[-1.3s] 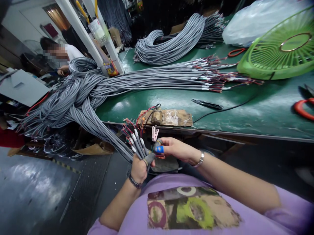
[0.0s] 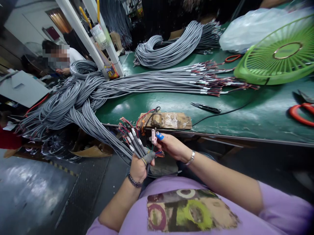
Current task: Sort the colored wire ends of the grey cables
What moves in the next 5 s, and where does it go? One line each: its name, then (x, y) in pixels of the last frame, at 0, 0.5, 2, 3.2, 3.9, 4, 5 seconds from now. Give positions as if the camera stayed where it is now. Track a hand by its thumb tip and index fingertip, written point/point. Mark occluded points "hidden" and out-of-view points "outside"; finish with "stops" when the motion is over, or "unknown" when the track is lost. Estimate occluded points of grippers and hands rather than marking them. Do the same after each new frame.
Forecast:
left hand: (154, 152)/(153, 161) (155, 147)/(154, 158) (153, 149)/(154, 159) (151, 146)/(151, 155) (151, 145)/(152, 155) (151, 146)/(152, 157) (153, 154)/(154, 162)
right hand: (157, 134)/(154, 142) (156, 128)/(153, 137) (156, 129)/(152, 136) (155, 130)/(151, 136) (156, 130)/(152, 136) (156, 130)/(152, 136) (155, 147)/(158, 153)

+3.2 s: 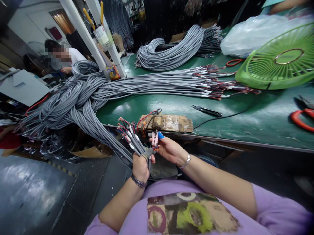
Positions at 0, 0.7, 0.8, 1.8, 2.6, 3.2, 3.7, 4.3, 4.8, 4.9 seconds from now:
bundle of grey cables with colored wire ends: (136, 144) (137, 144) (136, 145) (139, 151) (132, 151) (134, 147) (137, 147) (133, 149) (137, 148) (137, 148)
left hand: (151, 148)/(152, 157) (152, 147)/(153, 157) (152, 148)/(152, 159) (154, 156)/(155, 165) (148, 152)/(151, 160) (151, 150)/(153, 158) (154, 150)/(156, 159) (151, 151)/(153, 159) (153, 149)/(155, 158) (153, 149)/(155, 158)
right hand: (156, 132)/(152, 138) (157, 132)/(152, 138) (157, 132)/(153, 137) (156, 149)/(159, 155) (153, 157)/(158, 158) (157, 134)/(156, 143) (158, 129)/(150, 137) stops

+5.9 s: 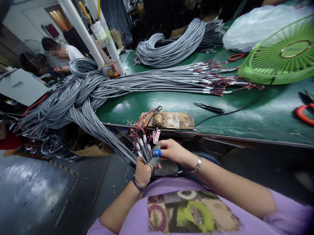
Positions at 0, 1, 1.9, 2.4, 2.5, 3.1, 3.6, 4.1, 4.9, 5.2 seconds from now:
bundle of grey cables with colored wire ends: (145, 150) (141, 145) (139, 148) (141, 149) (141, 149) (136, 149) (134, 148) (136, 144) (138, 145) (133, 146)
left hand: (159, 156)/(160, 166) (156, 147)/(158, 156) (156, 153)/(156, 159) (157, 155)/(158, 161) (156, 154)/(157, 160) (153, 152)/(154, 159) (151, 151)/(152, 158) (153, 149)/(154, 156) (155, 149)/(155, 155) (151, 148)/(153, 155)
right hand: (153, 153)/(157, 155) (158, 128)/(155, 138) (157, 148)/(160, 150) (156, 145)/(160, 148) (156, 147)/(159, 150) (154, 153)/(159, 153) (153, 147)/(158, 149) (159, 132)/(157, 141) (161, 126)/(153, 137) (158, 129)/(153, 135)

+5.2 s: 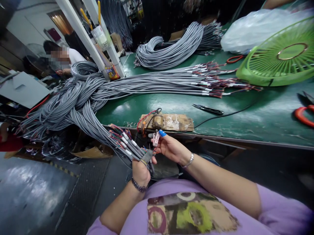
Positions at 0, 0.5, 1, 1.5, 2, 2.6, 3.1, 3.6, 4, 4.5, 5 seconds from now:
bundle of grey cables with colored wire ends: (133, 148) (140, 147) (138, 151) (147, 152) (144, 153) (133, 149) (140, 144) (137, 148) (138, 147) (138, 149) (139, 151)
left hand: (150, 150)/(153, 157) (154, 147)/(156, 156) (154, 153)/(156, 160) (161, 159)/(161, 168) (158, 159)/(159, 169) (150, 152)/(153, 157) (157, 149)/(158, 154) (155, 153)/(156, 161) (155, 149)/(157, 158) (155, 151)/(157, 159) (153, 152)/(156, 161)
right hand: (158, 131)/(152, 137) (157, 130)/(153, 138) (157, 141)/(156, 149) (155, 151)/(158, 152) (153, 155)/(157, 158) (157, 135)/(155, 142) (157, 130)/(153, 138) (159, 130)/(153, 138) (156, 131)/(152, 137) (162, 130)/(154, 139) (155, 154)/(158, 155)

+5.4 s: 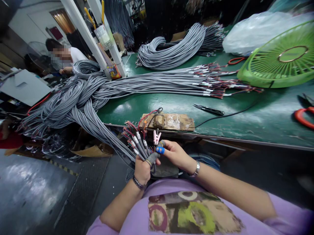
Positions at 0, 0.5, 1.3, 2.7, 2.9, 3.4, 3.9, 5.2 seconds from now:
bundle of grey cables with colored wire ends: (141, 148) (138, 146) (138, 147) (131, 149) (129, 151) (143, 162) (121, 159) (145, 153)
left hand: (157, 153)/(159, 161) (155, 150)/(157, 154) (155, 150)/(157, 157) (148, 152)/(151, 155) (145, 154)/(148, 155) (159, 170)/(159, 166) (133, 157)/(141, 164) (160, 158)/(159, 161)
right hand: (156, 150)/(160, 152) (160, 133)/(157, 141) (161, 127)/(154, 135) (163, 136)/(158, 140) (162, 138)/(159, 143) (152, 164)/(151, 162) (161, 162)/(162, 164) (158, 155)/(162, 154)

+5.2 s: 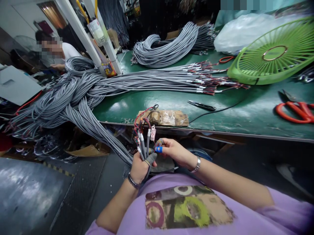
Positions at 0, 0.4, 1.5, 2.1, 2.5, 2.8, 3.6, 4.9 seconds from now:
bundle of grey cables with colored wire ends: (142, 149) (142, 152) (132, 149) (137, 148) (136, 149) (135, 150) (133, 148) (138, 139)
left hand: (157, 153)/(156, 156) (156, 157)/(157, 164) (148, 150)/(151, 159) (152, 154)/(152, 162) (150, 152)/(152, 161) (150, 152)/(151, 160) (150, 152)/(150, 161) (154, 146)/(152, 152)
right hand: (154, 150)/(158, 149) (150, 154)/(154, 154) (150, 148)/(154, 150) (146, 152)/(150, 152) (148, 147)/(152, 150) (148, 150)/(152, 151) (150, 152)/(150, 151) (157, 127)/(153, 136)

